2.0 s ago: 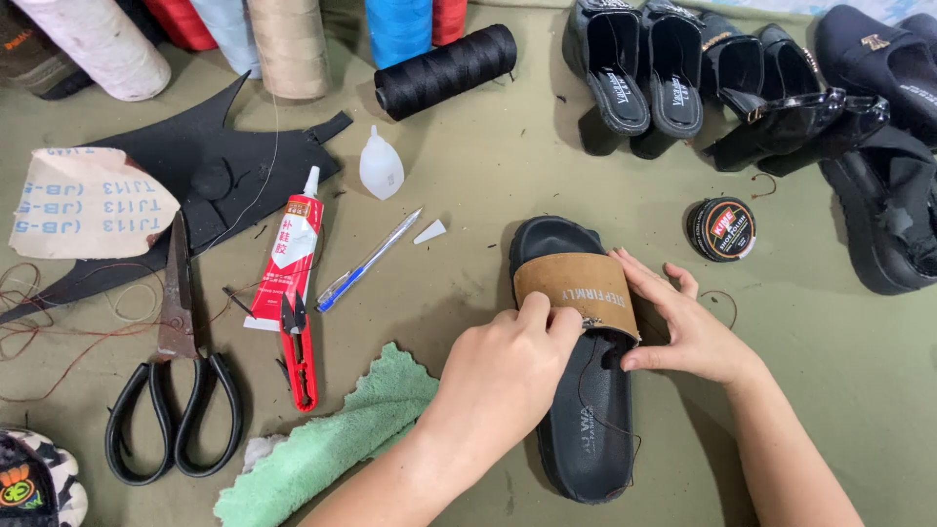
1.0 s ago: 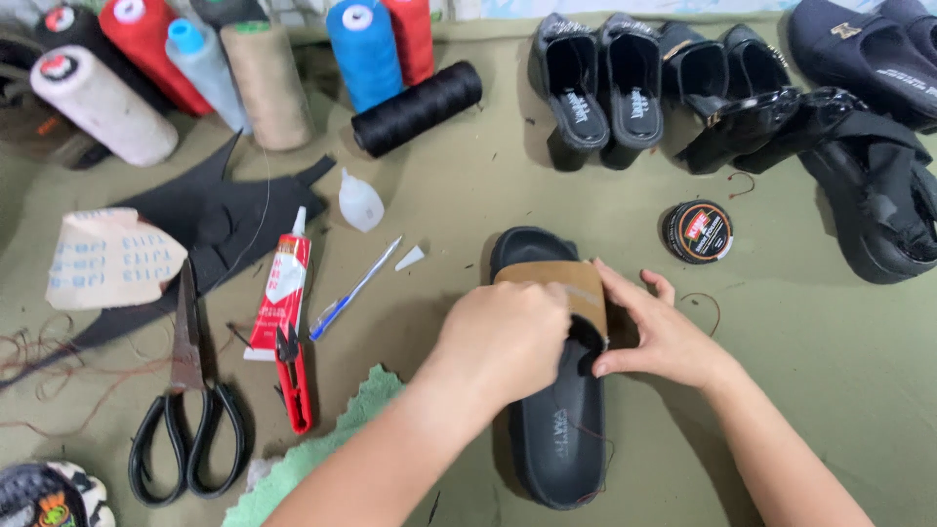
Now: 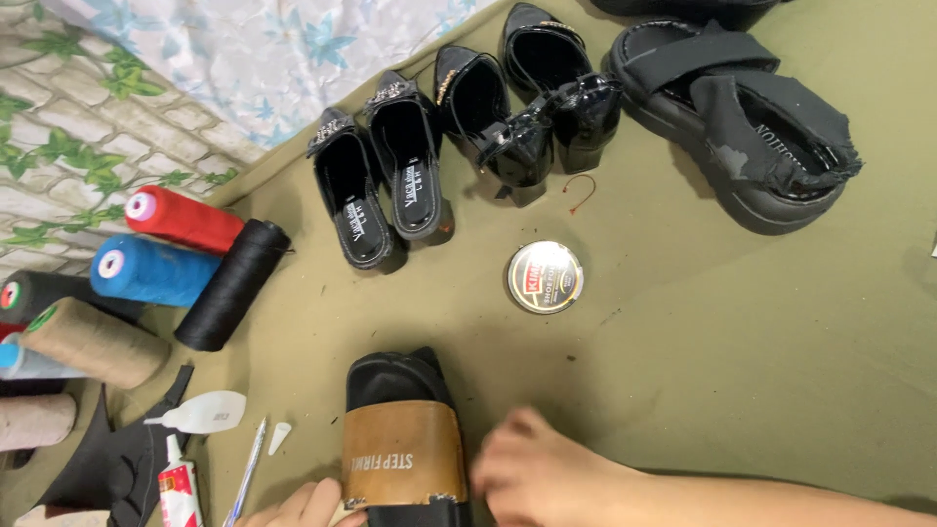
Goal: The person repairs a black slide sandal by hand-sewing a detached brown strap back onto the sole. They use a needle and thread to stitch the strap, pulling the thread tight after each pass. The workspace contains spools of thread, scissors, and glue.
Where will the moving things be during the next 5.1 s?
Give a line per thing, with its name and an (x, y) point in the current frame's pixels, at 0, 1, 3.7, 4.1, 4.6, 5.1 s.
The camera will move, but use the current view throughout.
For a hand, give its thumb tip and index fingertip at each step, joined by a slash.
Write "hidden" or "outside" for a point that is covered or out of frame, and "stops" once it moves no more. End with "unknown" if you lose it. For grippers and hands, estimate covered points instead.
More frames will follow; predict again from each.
black slide sandal with brown strap: (410, 501) (410, 501) (402, 473) (397, 476) stops
strand of brown stitching thread: outside (521, 463) hidden hidden hidden hidden
right hand: (487, 508)/(510, 503) (493, 406)/(490, 408) (464, 497)/(424, 380) (453, 492)/(431, 375) (430, 495)/(434, 373) (448, 467)/(434, 378)

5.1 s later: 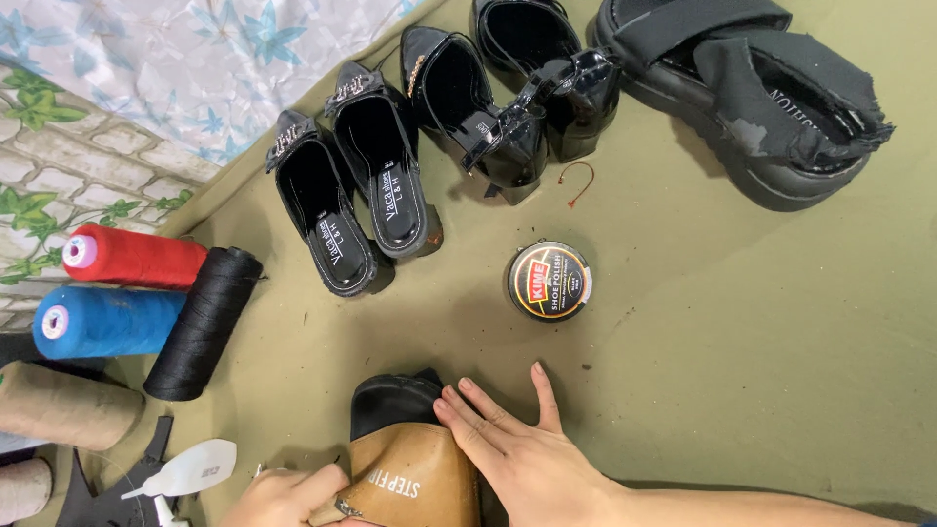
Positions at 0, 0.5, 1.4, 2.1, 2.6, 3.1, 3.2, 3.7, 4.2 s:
left hand: (364, 520)/(326, 500) (368, 520)/(340, 492) (378, 519)/(361, 507) outside/(357, 524) outside/(373, 517) outside outside outside/(368, 516) outside/(382, 508)
right hand: (467, 492)/(443, 403) (480, 493)/(441, 404) outside/(434, 405) stops

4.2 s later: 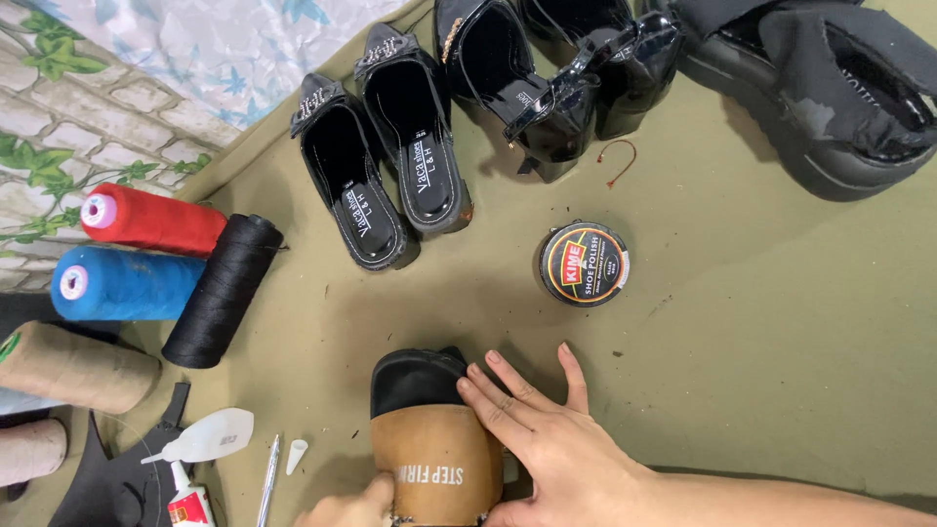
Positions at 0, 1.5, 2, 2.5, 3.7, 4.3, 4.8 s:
black slide sandal with brown strap: (438, 508) (444, 525) (444, 512) outside stops
wooden-handled stitching awl: hidden (384, 515) (373, 526) outside outside stops
strand of brown stitching thread: hidden hidden outside outside (465, 494) (455, 508) (461, 498)
left hand: (415, 526)/(398, 490) (416, 517)/(372, 514) (398, 518)/outside outside outside outside outside
right hand: outside/(464, 382) outside/(464, 386) (517, 489)/(497, 392) (544, 500)/(553, 514) (495, 472)/(490, 461) (477, 495)/(478, 481) (484, 479)/(482, 467)

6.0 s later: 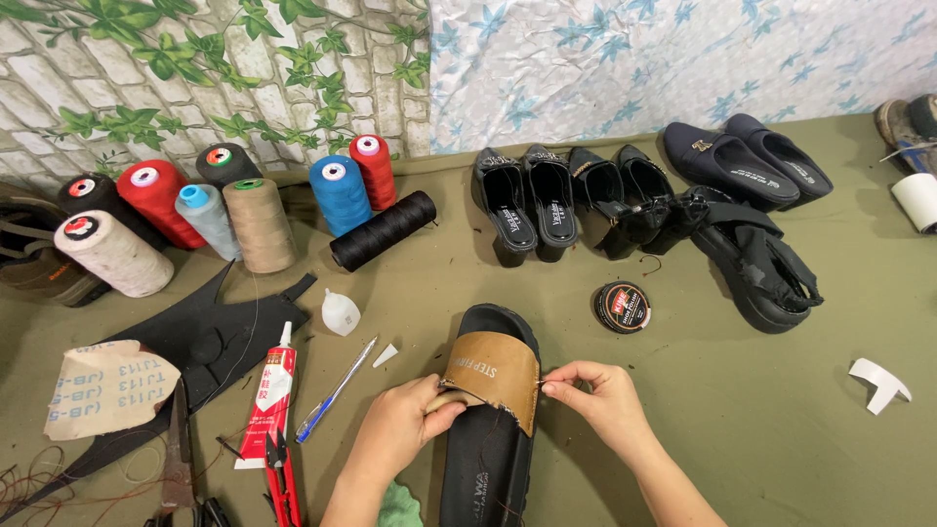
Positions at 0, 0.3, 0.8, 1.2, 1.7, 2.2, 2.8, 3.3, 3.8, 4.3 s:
black slide sandal with brown strap: (490, 419) (489, 417) (491, 418) (494, 418) (489, 419) (540, 425) (551, 428) (548, 428) (546, 428) (542, 433)
wooden-handled stitching awl: (454, 400) (451, 398) (452, 399) (466, 401) (453, 416) (488, 423) (511, 434) (510, 435) stops
strand of brown stitching thread: (540, 382) (539, 380) (537, 380) (538, 372) (517, 481) hidden hidden hidden hidden hidden
left hand: (458, 406)/(428, 409) (455, 406)/(431, 408) (455, 406)/(425, 410) (454, 400)/(455, 412) (434, 407)/(447, 444) (468, 421)/(492, 449) (499, 427)/(513, 461) (508, 439)/(509, 444) (495, 436)/(513, 477) (495, 444)/(499, 477)
right hand: (544, 387)/(544, 387) (543, 385)/(541, 383) (540, 380)/(545, 379) (547, 377)/(539, 371) (514, 408)/(517, 356) (539, 407)/(545, 357) (572, 408)/(573, 369) (578, 412)/(573, 368) stops

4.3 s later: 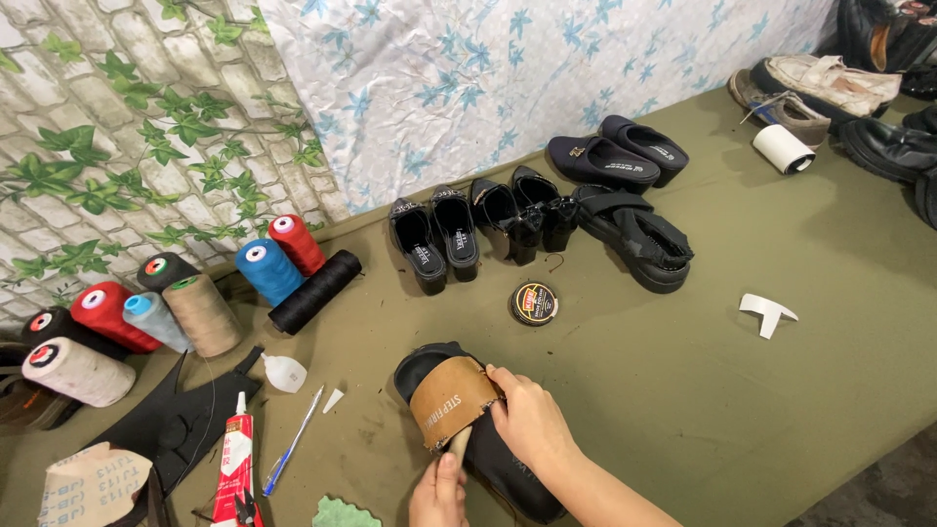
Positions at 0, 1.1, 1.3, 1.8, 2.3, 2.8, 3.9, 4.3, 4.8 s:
black slide sandal with brown strap: (476, 429) (470, 429) (477, 415) (489, 422) (495, 417) stops
wooden-handled stitching awl: (458, 446) (457, 454) (453, 452) (457, 456) (465, 446) (469, 428) (473, 426) stops
left hand: (448, 452)/(459, 481) (438, 455)/(463, 493) (460, 474)/(444, 497) (456, 478)/(444, 498) (473, 464)/(446, 496) (480, 444)/(451, 475) (482, 445)/(460, 473) (478, 447)/(452, 471) (484, 450)/(453, 459)
right hand: (502, 401)/(489, 370) (496, 404)/(478, 373) (505, 390)/(493, 358) (507, 396)/(502, 362) (517, 390)/(512, 358) (512, 383)/(511, 346) (513, 388)/(509, 360) (513, 388)/(509, 360) (511, 384)/(497, 362)

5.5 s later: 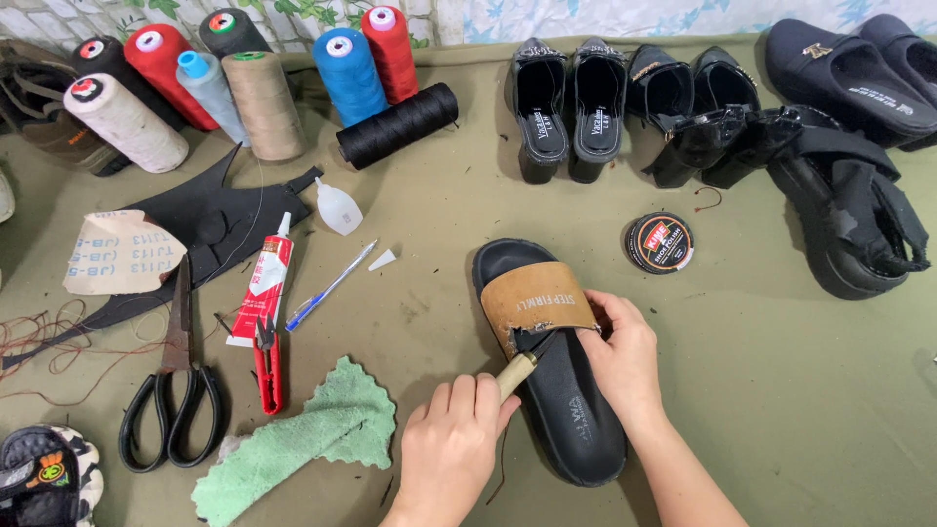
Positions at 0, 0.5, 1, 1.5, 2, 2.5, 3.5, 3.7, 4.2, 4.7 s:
wooden-handled stitching awl: (515, 372) (517, 373) (519, 370) (516, 369) (517, 366) (479, 446) (549, 218) (551, 215) (555, 220) (560, 224)
strand of brown stitching thread: (504, 461) (504, 467) (502, 465) (500, 459) (497, 435) (533, 384) (589, 303) (591, 306) (595, 307) (604, 295)
left hand: (517, 393)/(478, 401) (518, 397)/(475, 411) (521, 388)/(478, 402) (511, 383)/(477, 404) (498, 369)/(473, 408) (459, 451)/(458, 453) (560, 236)/(538, 233) (562, 240)/(540, 243) (561, 243)/(534, 252) (557, 246)/(534, 252)
right hand: (588, 331)/(581, 296) (587, 334)/(582, 298) (587, 335)/(580, 300) (588, 334)/(580, 301) (587, 335)/(579, 297) (583, 335)/(580, 298) (607, 311)/(597, 279) (606, 317)/(602, 307) (630, 280)/(623, 295) (666, 264)/(660, 276)

